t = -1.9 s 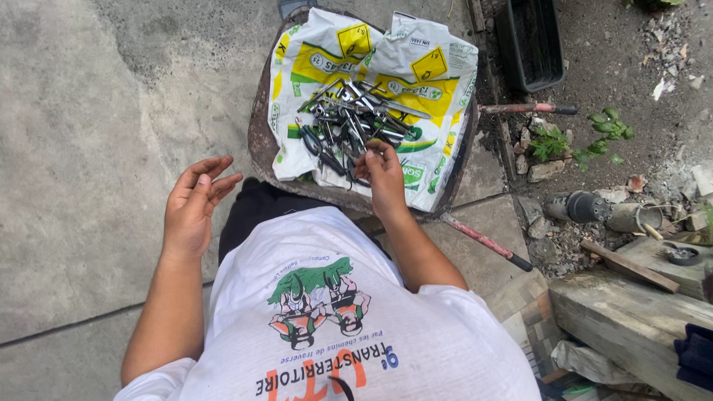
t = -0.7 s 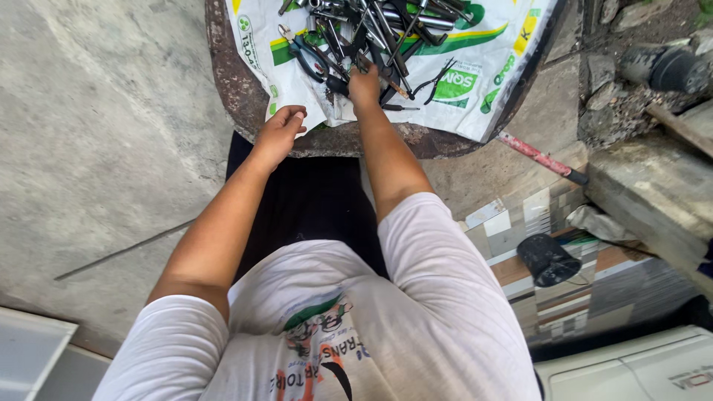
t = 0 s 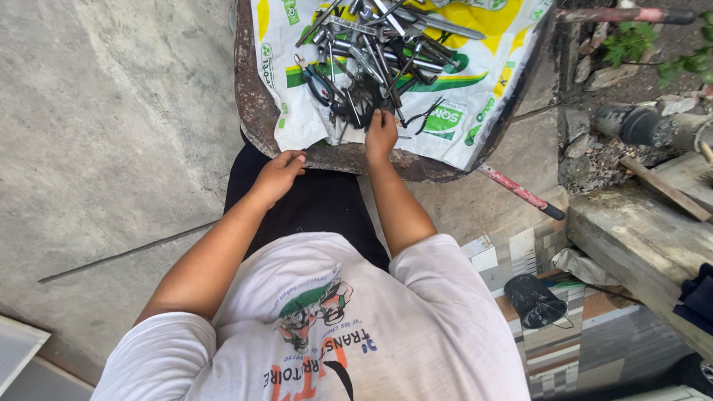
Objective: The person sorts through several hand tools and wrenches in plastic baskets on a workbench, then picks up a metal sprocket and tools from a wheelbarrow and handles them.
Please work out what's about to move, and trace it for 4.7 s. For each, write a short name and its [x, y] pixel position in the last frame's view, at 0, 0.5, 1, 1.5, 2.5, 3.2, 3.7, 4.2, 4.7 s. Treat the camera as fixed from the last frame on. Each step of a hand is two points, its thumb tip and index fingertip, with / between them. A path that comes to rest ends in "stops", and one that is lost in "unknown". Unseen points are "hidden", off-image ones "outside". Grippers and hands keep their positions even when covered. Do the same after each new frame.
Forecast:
black toothed metal sprocket: [367, 98] [329, 136] [286, 223] [212, 309] [256, 285] [376, 178] [295, 216] [179, 367] outside
thin silver hex key: hidden [320, 155] [273, 252] [216, 333] hidden hidden hidden hidden hidden
left hand: [304, 158]/[308, 154] [270, 187]/[275, 168] [265, 250]/[262, 229] [203, 339]/[202, 321] [231, 370]/[206, 358] [271, 252]/[274, 235] [221, 296]/[228, 276] [166, 395]/[166, 371] outside
right hand: [379, 110]/[378, 110] [372, 148]/[364, 142] [331, 219]/[321, 206] [248, 302]/[241, 293] [293, 285]/[286, 286] [404, 193]/[400, 181] [335, 227]/[328, 210] [205, 374]/[195, 361] outside

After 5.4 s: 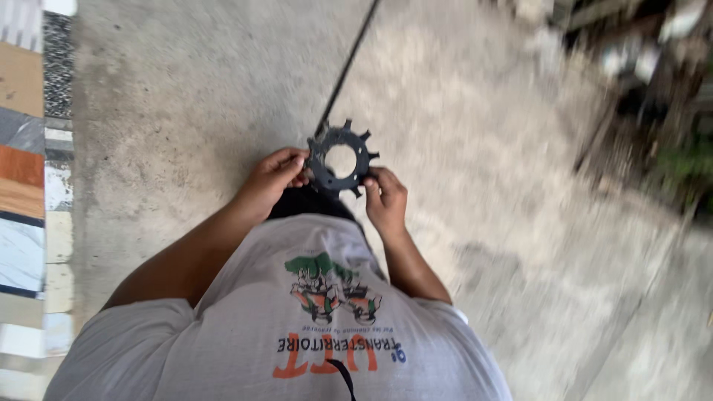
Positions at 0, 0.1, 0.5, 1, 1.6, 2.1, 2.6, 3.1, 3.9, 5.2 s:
black toothed metal sprocket: [340, 160] [345, 144] [315, 110] [179, 41] outside outside outside outside outside hidden
left hand: [299, 160]/[309, 156] [303, 148]/[313, 144] [276, 133]/[286, 127] [132, 57]/[152, 51] outside outside outside outside outside unknown
right hand: [365, 176]/[365, 173] [377, 155]/[374, 152] [347, 107]/[344, 107] [210, 44]/[216, 46] outside outside outside outside outside unknown

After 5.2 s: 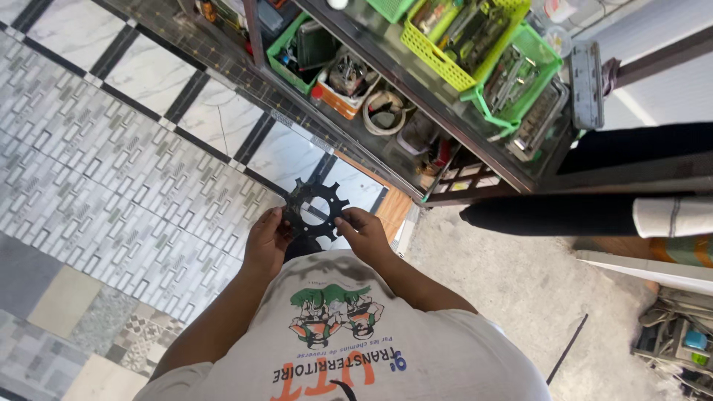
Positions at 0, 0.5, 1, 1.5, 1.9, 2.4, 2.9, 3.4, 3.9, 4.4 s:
black toothed metal sprocket: [315, 211] [305, 116] outside outside outside outside outside outside outside outside
left hand: [275, 210]/[283, 210] [264, 120]/[273, 119] outside outside outside outside outside outside outside outside
right hand: [337, 222]/[339, 222] [329, 122]/[329, 127] [385, 10]/[380, 15] outside outside outside outside outside outside outside

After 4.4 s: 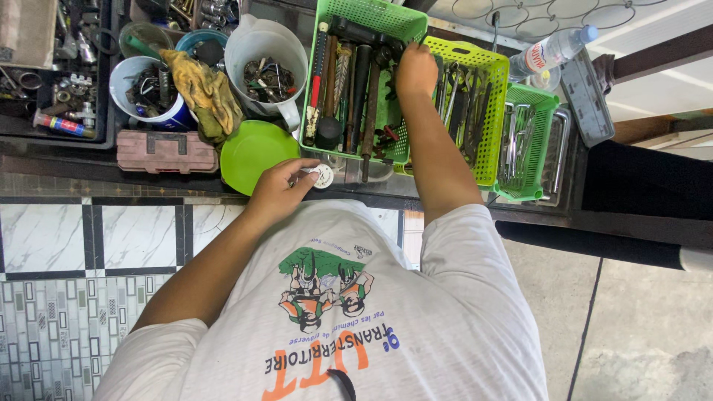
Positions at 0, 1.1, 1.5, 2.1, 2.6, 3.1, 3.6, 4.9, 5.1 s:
left hand: [316, 176]/[318, 162] [329, 168]/[335, 153] [361, 204]/[374, 187] [418, 308]/[432, 296] outside outside outside outside outside
right hand: [412, 59]/[414, 54] [404, 164]/[423, 149] [397, 239]/[418, 232] [415, 326]/[445, 320] outside outside outside outside outside

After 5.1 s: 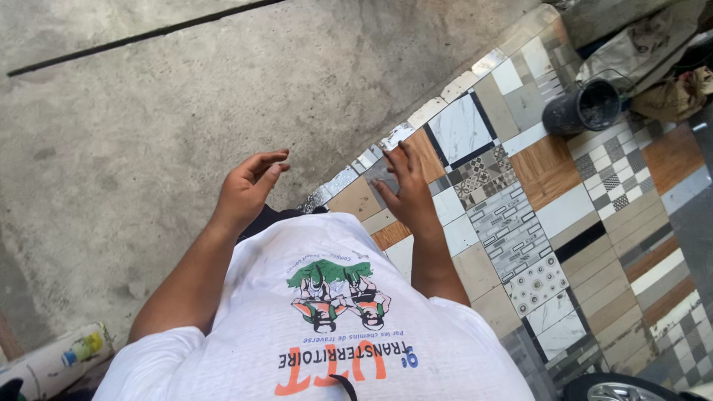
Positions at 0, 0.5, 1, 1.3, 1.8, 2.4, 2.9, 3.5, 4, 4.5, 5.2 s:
left hand: [278, 167]/[285, 155] [271, 53]/[281, 52] outside outside outside outside outside outside outside outside outside
right hand: [374, 182]/[386, 150] [356, 98]/[375, 66] outside outside outside outside outside outside outside outside outside

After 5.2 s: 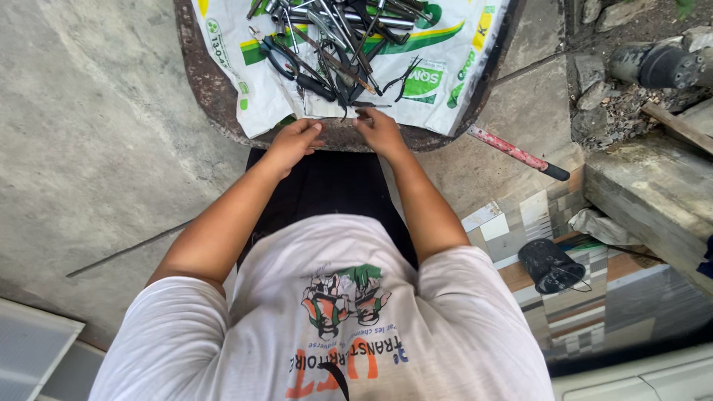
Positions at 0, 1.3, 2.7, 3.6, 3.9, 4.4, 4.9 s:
silver metal spring clamp: [339, 66] [317, 69] [221, 209] outside outside outside outside
left hand: [317, 127]/[323, 126] [277, 120]/[289, 120] [269, 217]/[224, 191] outside outside outside outside
right hand: [352, 126]/[356, 113] [338, 73]/[336, 69] [286, 221]/[271, 201] [257, 394]/[254, 387] outside outside outside

